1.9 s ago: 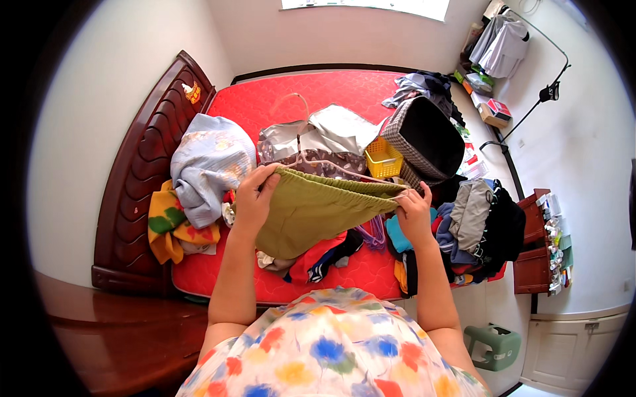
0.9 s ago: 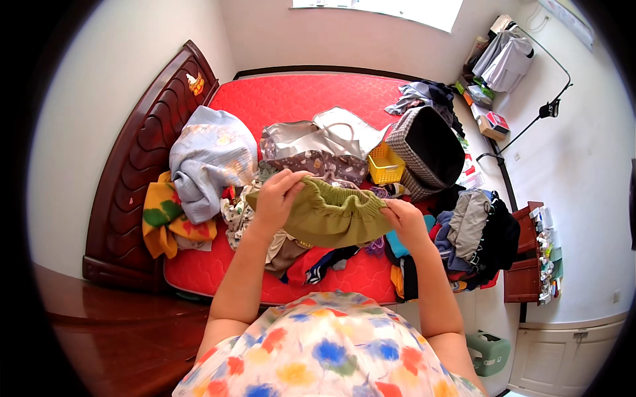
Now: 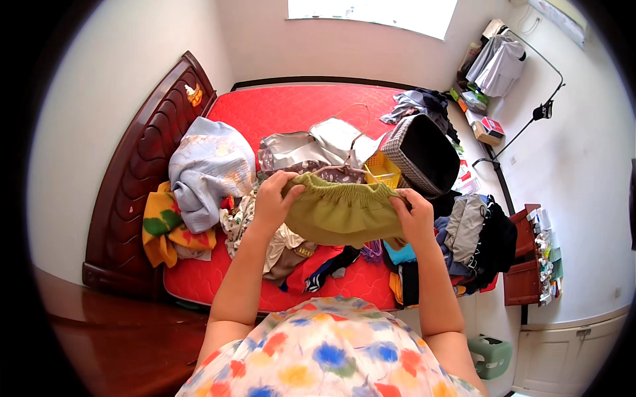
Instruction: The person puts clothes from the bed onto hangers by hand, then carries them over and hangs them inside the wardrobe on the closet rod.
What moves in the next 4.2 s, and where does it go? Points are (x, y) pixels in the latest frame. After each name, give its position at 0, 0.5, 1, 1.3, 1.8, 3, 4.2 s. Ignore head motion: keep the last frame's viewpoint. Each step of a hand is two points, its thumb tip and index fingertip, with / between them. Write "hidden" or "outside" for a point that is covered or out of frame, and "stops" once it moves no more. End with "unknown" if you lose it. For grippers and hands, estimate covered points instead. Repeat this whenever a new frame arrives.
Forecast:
olive green shorts: (343, 211) (329, 217) (331, 217) (328, 199) (368, 224) (427, 262) (435, 259)
pale pink hanger: (346, 167) (324, 167) (328, 175) (329, 167) (386, 193) (444, 226) (449, 226)
left hand: (298, 179)/(295, 177) (278, 170)/(276, 173) (272, 173)/(269, 171) (279, 172)/(277, 172) (317, 179)/(319, 178) (381, 247)/(383, 246) (326, 246)/(327, 245)
right hand: (394, 198)/(395, 192) (386, 230)/(376, 225) (410, 210)/(408, 211) (402, 207)/(409, 191) (428, 231)/(429, 223) (464, 245)/(467, 241) (371, 240)/(373, 240)

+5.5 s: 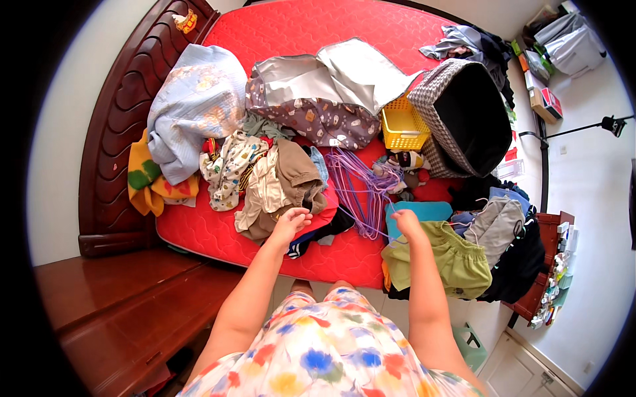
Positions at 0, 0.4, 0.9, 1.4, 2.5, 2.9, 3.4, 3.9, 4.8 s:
cream shorts: (262, 189) (262, 189) (262, 189) (262, 189) (262, 189) (262, 189) (262, 189) (261, 192) (225, 235)
purple hanger: (383, 210) (403, 220) (361, 226) (347, 223) (335, 200) (339, 183) (359, 193) (366, 207) (297, 221)
left hand: (303, 213)/(307, 209) (331, 188)/(322, 187) (327, 178)/(336, 177) (314, 172)/(331, 174) (353, 202)/(355, 199) (360, 189)/(365, 187) (365, 210)/(365, 197) (273, 205)/(273, 200) (302, 251)/(302, 236)
right hand: (394, 210)/(392, 214) (417, 222)/(408, 225) (387, 219)/(383, 216) (372, 203)/(373, 197) (381, 205)/(381, 200) (394, 201)/(396, 196) (368, 199)/(363, 190) (371, 212)/(364, 205) (299, 245)/(300, 221)

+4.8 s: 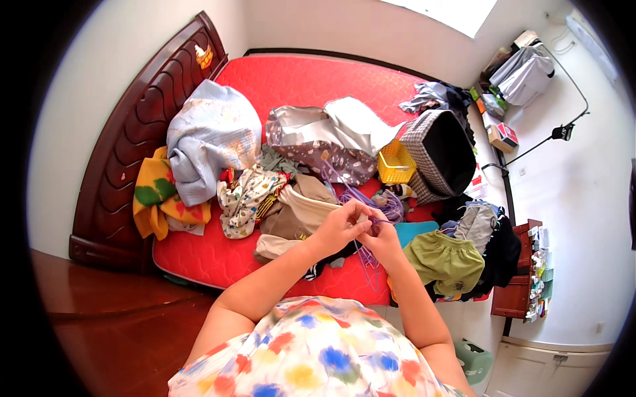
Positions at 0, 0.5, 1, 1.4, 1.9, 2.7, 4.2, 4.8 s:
cream shorts: (303, 216) (402, 250) (448, 280) (448, 265) (436, 252) (410, 244) (427, 253) (402, 239)
purple hanger: (358, 208) (441, 229) (471, 254) (482, 250) (469, 240) (449, 250) (469, 221) (447, 188)
left hand: (368, 224)/(367, 214) (413, 248)/(409, 228) (449, 250)/(440, 242) (419, 222)/(429, 215) (420, 224)/(416, 217) (415, 212)/(414, 201) (437, 215)/(442, 200) (406, 191)/(404, 176)
right hand: (358, 228)/(360, 209) (440, 222)/(436, 219) (475, 249)/(476, 249) (483, 243)/(482, 245) (467, 238)/(467, 233) (450, 252)/(446, 240) (451, 242)/(459, 236) (419, 251)/(424, 242)

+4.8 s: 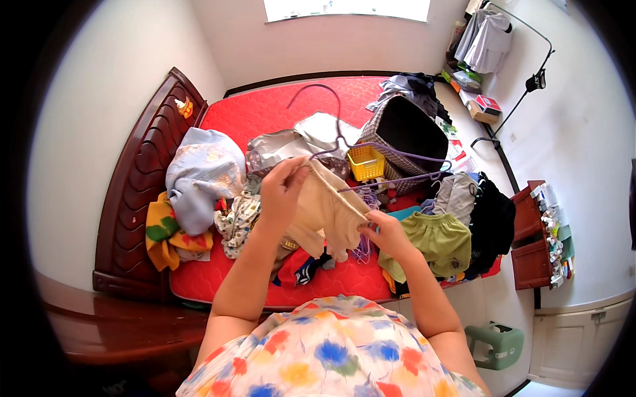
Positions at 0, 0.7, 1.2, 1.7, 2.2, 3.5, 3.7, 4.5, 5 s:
cream shorts: (326, 213) (334, 217) (334, 216) (342, 215) (410, 244) (412, 256) (415, 254) (433, 248) (433, 248)
purple hanger: (350, 157) (339, 183) (318, 179) (351, 162) (429, 206) stops
brown shorts: (285, 246) (285, 246) (285, 246) (285, 246) (285, 246) (285, 246) (285, 246) (285, 246) (279, 183)
left hand: (308, 169)/(306, 158) (294, 186)/(294, 177) (282, 187)/(282, 177) (285, 181)/(285, 174) (368, 237)/(372, 241) (361, 241)/(366, 242) (352, 237)/(356, 237) (308, 238)/(310, 237) (317, 243)/(309, 231)
right hand: (366, 226)/(369, 217) (408, 207)/(401, 202) (385, 199)/(387, 192) (408, 190)/(410, 183) (464, 241)/(467, 238) (452, 223)/(454, 216) (442, 220)/(442, 212) (356, 234)/(359, 228) (348, 214)/(347, 218)

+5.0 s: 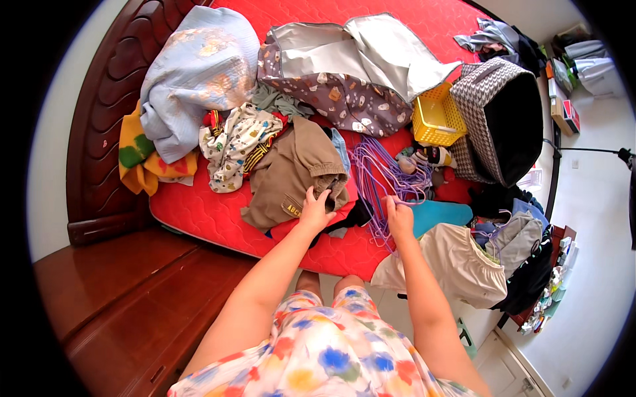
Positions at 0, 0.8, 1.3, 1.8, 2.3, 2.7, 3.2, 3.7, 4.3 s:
brown shorts: (296, 174) (289, 207) (335, 285) (338, 256) (313, 250) (313, 251) (323, 285) (338, 299) (393, 307)
purple hanger: (390, 198) (359, 194) (391, 314) (449, 343) (380, 319) (384, 309) (388, 313) (422, 324) (475, 309)
left hand: (334, 210)/(328, 189) (322, 218)/(330, 213) (379, 221)/(376, 183) (306, 222)/(305, 214) (300, 188)/(297, 187) (308, 193)/(307, 194) (358, 266)/(356, 253) (381, 299)/(398, 290) (453, 309)/(453, 298)
right hand: (390, 196)/(387, 196) (342, 243)/(343, 211) (388, 357)/(382, 344) (428, 348)/(432, 330) (406, 371)/(407, 352) (404, 359)/(405, 345) (385, 332)/(387, 312) (427, 319)/(422, 301) (473, 314)/(474, 298)

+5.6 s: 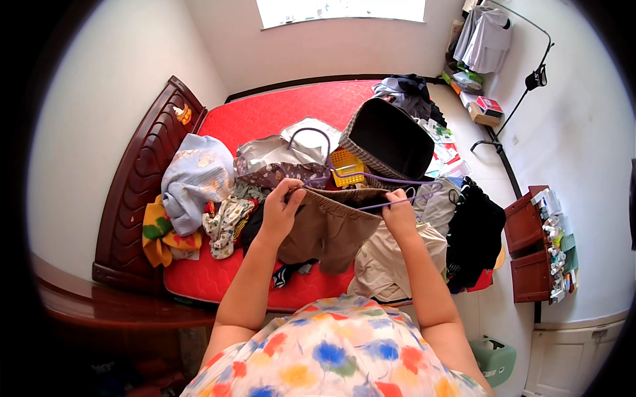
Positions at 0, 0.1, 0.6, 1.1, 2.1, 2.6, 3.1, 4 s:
brown shorts: (328, 228) (328, 225) (333, 224) (321, 225) (297, 239) (291, 255) (382, 295) (396, 260)
purple hanger: (336, 177) (335, 173) (325, 177) (320, 183) (302, 185) (292, 207) (398, 238) (404, 215)
left hand: (302, 186)/(300, 183) (296, 183)/(297, 178) (287, 180)/(286, 177) (280, 187)/(277, 184) (248, 199)/(248, 192) (246, 216)/(245, 212) (331, 267)/(334, 267) (356, 251)/(357, 249)
right hand: (385, 203)/(385, 196) (391, 203)/(390, 194) (415, 209)/(406, 195) (381, 215)/(382, 187) (356, 206)/(359, 199) (363, 251)/(367, 249) (442, 284)/(445, 289) (426, 233)/(429, 224)

